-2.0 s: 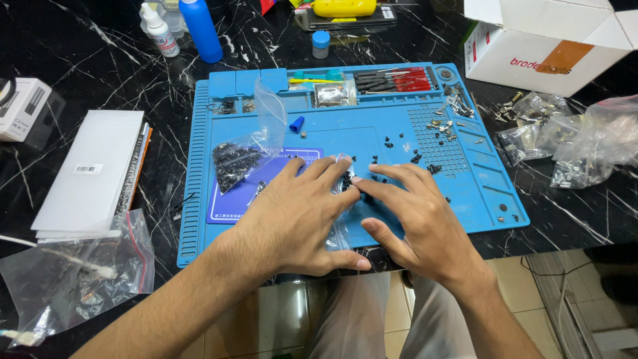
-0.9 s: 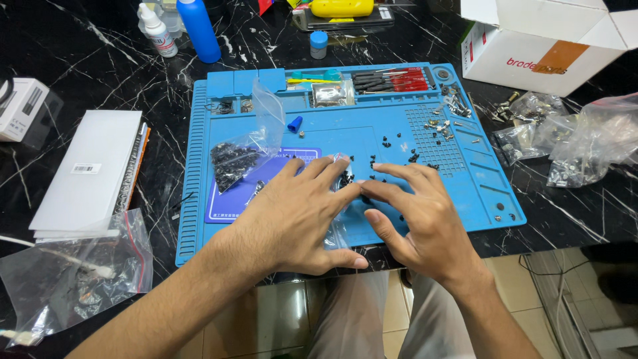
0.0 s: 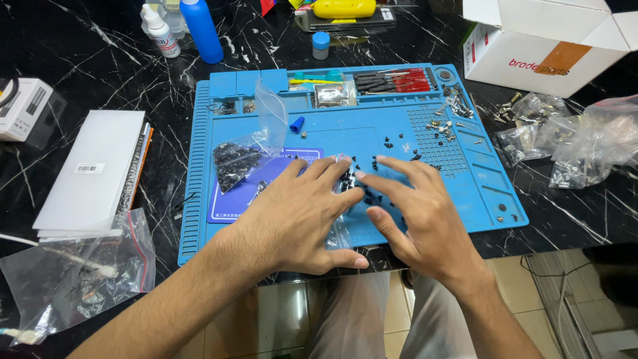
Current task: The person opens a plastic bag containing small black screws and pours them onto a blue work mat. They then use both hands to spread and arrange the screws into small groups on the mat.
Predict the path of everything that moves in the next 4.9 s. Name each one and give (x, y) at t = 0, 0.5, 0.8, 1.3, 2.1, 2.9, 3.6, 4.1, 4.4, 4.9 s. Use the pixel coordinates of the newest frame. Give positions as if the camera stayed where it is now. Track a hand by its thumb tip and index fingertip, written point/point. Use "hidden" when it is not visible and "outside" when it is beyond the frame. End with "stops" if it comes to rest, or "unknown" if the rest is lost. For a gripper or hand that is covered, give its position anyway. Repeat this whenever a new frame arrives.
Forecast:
left hand: (367, 267)/(351, 199) (368, 267)/(351, 199) (367, 265)/(353, 195) (366, 267)/(355, 198) (355, 206)/(339, 193) (363, 210)/(350, 191) (360, 218)/(355, 191) (354, 225)/(350, 200) stops
right hand: (369, 211)/(360, 178) (371, 204)/(369, 176) (363, 216)/(362, 184) (385, 182)/(390, 161) (416, 162)/(418, 166) (390, 181)/(387, 171) (369, 199)/(372, 178) (398, 169)/(404, 160) (374, 193)/(377, 177) (373, 202)/(373, 171)

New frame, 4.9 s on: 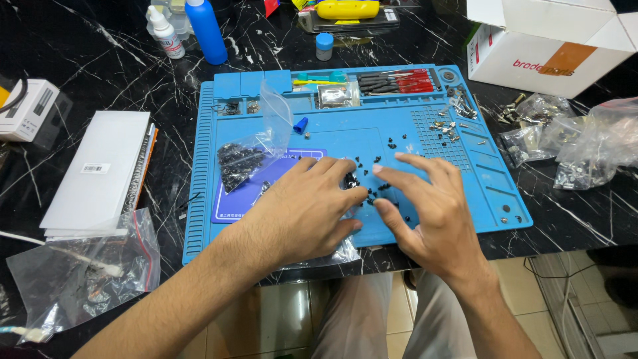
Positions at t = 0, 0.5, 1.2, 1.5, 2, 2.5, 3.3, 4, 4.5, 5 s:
right hand: (377, 204)/(376, 173) (363, 225)/(360, 185) (366, 221)/(353, 185) (370, 213)/(360, 178) (368, 219)/(353, 179) (386, 180)/(394, 156) (403, 171)/(406, 183) (380, 193)/(384, 189) (373, 212)/(379, 206) (375, 221)/(377, 217)

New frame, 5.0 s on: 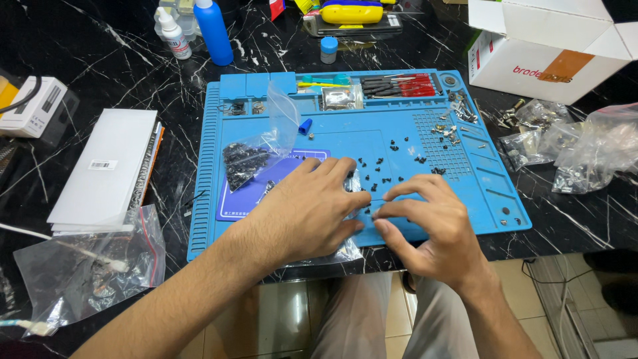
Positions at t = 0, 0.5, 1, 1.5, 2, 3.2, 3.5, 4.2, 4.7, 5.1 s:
right hand: (378, 221)/(380, 217) (378, 228)/(373, 204) (382, 225)/(373, 213) (396, 198)/(398, 210) (384, 197)/(387, 200) (377, 200)/(381, 204) (376, 203)/(385, 206) (378, 200)/(382, 203) (392, 180)/(399, 187) (423, 167)/(427, 177)

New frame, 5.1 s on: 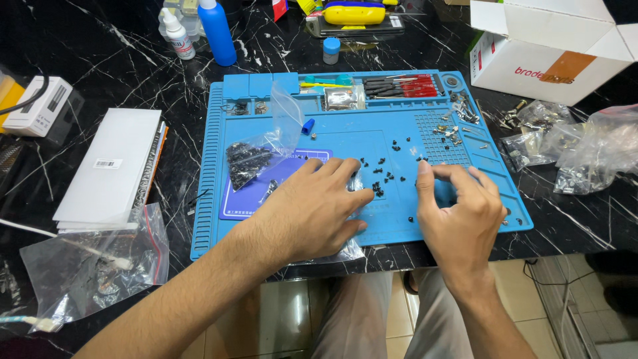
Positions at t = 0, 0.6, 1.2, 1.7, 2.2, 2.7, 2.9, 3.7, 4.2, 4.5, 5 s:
loose small black screws: (384, 181) (384, 180) (385, 181) (385, 180) (384, 180) (380, 184) (376, 183) (376, 182) (365, 184) stops
right hand: (425, 167)/(428, 177) (416, 167)/(422, 172) (434, 163)/(442, 160) (427, 166)/(430, 167) (394, 188)/(396, 184) (376, 205)/(379, 179) (372, 213)/(373, 180) (402, 189)/(390, 162) (383, 224)/(359, 181) (398, 197)/(382, 186) (390, 199)/(380, 176)

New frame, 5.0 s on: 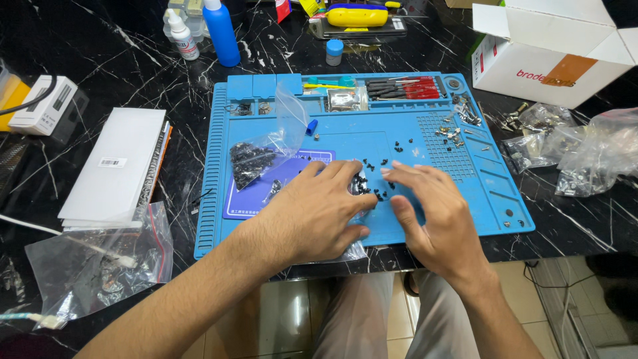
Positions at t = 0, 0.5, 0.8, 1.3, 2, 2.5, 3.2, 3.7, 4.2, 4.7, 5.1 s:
loose small black screws: (369, 184) (368, 185) (367, 184) (370, 184) (367, 186) (367, 187) (366, 186) (367, 186) (384, 185) stops
left hand: (367, 234)/(366, 207) (367, 233)/(366, 205) (366, 233)/(363, 204) (366, 234)/(367, 205) (366, 233)/(366, 202) (367, 232)/(365, 201) (367, 233)/(374, 192) (368, 233)/(368, 198) (367, 234)/(372, 201) stops
right hand: (394, 200)/(384, 177) (384, 215)/(367, 184) (381, 216)/(363, 185) (382, 207)/(370, 178) (379, 212)/(370, 187) (378, 215)/(369, 188) (376, 215)/(369, 194) (380, 219)/(368, 189) (421, 183)/(411, 162) (400, 178)/(412, 146) (420, 176)/(433, 147)

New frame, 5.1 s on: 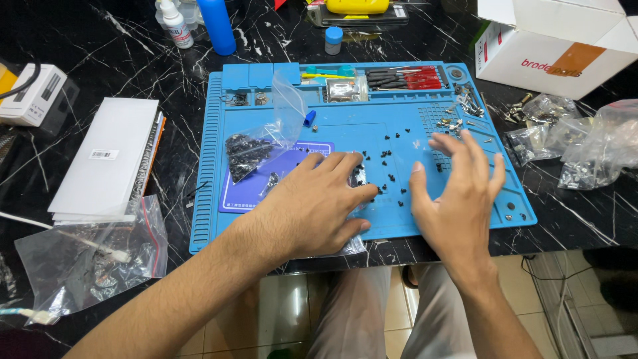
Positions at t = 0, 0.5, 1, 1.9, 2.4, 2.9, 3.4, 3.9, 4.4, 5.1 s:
left hand: (366, 227)/(370, 196) (366, 227)/(368, 196) (366, 226)/(368, 194) (384, 220)/(366, 198) stops
right hand: (420, 168)/(434, 138) (385, 166)/(428, 120) (382, 180)/(406, 134) (490, 165)/(482, 133) (475, 162)/(469, 128) (489, 166)/(485, 138) (476, 166)/(472, 137) (473, 169)/(462, 148) (453, 178)/(445, 149) (460, 166)/(461, 128)

